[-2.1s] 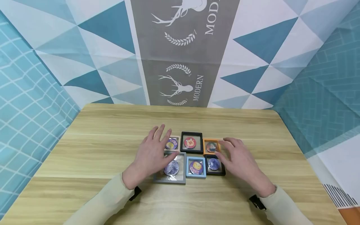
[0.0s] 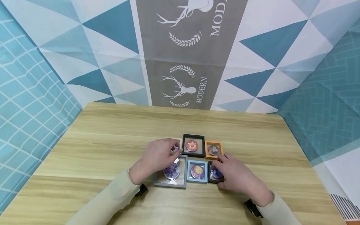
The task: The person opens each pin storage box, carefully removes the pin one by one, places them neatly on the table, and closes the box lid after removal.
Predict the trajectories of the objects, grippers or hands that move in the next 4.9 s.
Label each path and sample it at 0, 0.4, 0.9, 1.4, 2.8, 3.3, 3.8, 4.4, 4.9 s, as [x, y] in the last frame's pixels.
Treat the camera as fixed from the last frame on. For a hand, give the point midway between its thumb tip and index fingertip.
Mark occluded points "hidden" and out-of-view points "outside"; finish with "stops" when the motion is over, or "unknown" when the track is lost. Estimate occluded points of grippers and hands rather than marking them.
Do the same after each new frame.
small black pin box: [218, 173] [218, 171] [206, 174] [204, 169] [203, 167] [205, 169] [205, 168] [203, 163] [204, 163]
small blue round pin: [217, 173] [219, 170] [206, 174] [204, 169] [202, 165] [204, 169] [204, 168] [203, 162] [201, 163]
left hand: [176, 150] [182, 155] [199, 174] [197, 169] [197, 167] [195, 172] [198, 170] [196, 164] [197, 165]
right hand: [212, 179] [214, 177] [203, 181] [199, 175] [207, 160] [212, 153] [213, 151] [213, 152] [202, 167]

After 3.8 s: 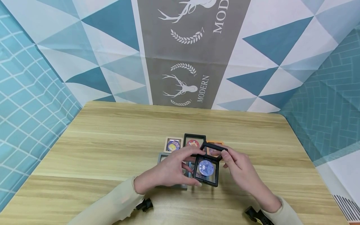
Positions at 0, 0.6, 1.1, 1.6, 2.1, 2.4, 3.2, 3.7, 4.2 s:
small black pin box: [207, 169] [205, 163] [206, 163] [206, 162] [197, 152] [194, 146] [195, 148] [196, 149] [198, 152]
small blue round pin: [206, 168] [205, 162] [203, 163] [204, 165] [208, 162] [203, 172] [192, 202] [193, 202] [196, 201]
left hand: [200, 170] [198, 164] [199, 165] [200, 167] [192, 156] [187, 149] [188, 149] [189, 150] [189, 154]
right hand: [215, 151] [216, 152] [204, 168] [200, 171] [205, 172] [203, 183] [188, 214] [189, 209] [212, 166]

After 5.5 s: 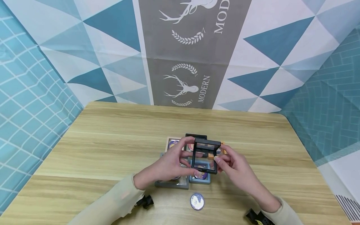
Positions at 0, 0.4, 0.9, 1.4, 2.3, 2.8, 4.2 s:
small black pin box: [205, 159] [205, 158] [204, 157] [203, 158] [206, 165] [216, 170] [218, 174]
left hand: [195, 157] [196, 157] [194, 159] [195, 160] [195, 164] [197, 167] [194, 181]
right hand: [213, 153] [218, 149] [218, 149] [211, 154] [204, 172] [213, 178] [216, 179]

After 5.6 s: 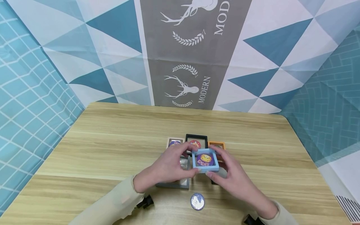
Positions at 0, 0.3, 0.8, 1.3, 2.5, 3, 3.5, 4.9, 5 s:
light blue pin box: [205, 160] [205, 159] [204, 160] [205, 159] [205, 160] [200, 164] [199, 166] stops
purple pin with yellow character: [205, 160] [205, 159] [204, 160] [205, 159] [204, 158] [200, 165] [200, 167] [204, 167] [204, 167]
left hand: [195, 163] [197, 163] [196, 165] [197, 165] [196, 163] [191, 152] [191, 150] [191, 154] [191, 154]
right hand: [206, 160] [205, 160] [206, 159] [208, 158] [206, 158] [204, 162] [202, 167] [204, 170] [205, 169]

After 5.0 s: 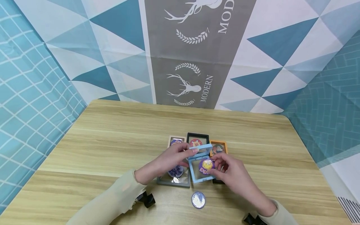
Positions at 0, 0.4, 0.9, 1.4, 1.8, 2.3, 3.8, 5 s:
light blue pin box: [201, 166] [196, 162] [193, 159] [194, 162] [194, 163] [199, 166] [199, 166] [199, 163]
purple pin with yellow character: [206, 166] [213, 163] [214, 188] [210, 202] stops
left hand: [193, 153] [188, 149] [186, 147] [187, 149] [188, 150] [191, 159] [192, 172] [193, 169]
right hand: [207, 168] [215, 165] [214, 186] [208, 199] [211, 187] [208, 164] stops

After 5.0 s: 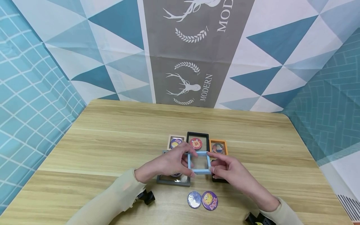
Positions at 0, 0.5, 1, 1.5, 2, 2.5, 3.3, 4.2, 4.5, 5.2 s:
light blue pin box: [199, 162] [205, 164] [203, 166] [203, 165] [202, 170] stops
large gray box with purple pin: [175, 174] [175, 174] [175, 174] [175, 174] [175, 174] [176, 171] [175, 172] [197, 148] [206, 146] [206, 148]
left hand: [192, 168] [193, 167] [187, 171] [179, 168] [170, 171] [167, 178] [165, 174] [184, 151] [194, 148] [197, 154]
right hand: [207, 162] [210, 164] [207, 166] [207, 166] [208, 168] [208, 168] [208, 168] [215, 152] [216, 152] [211, 154]

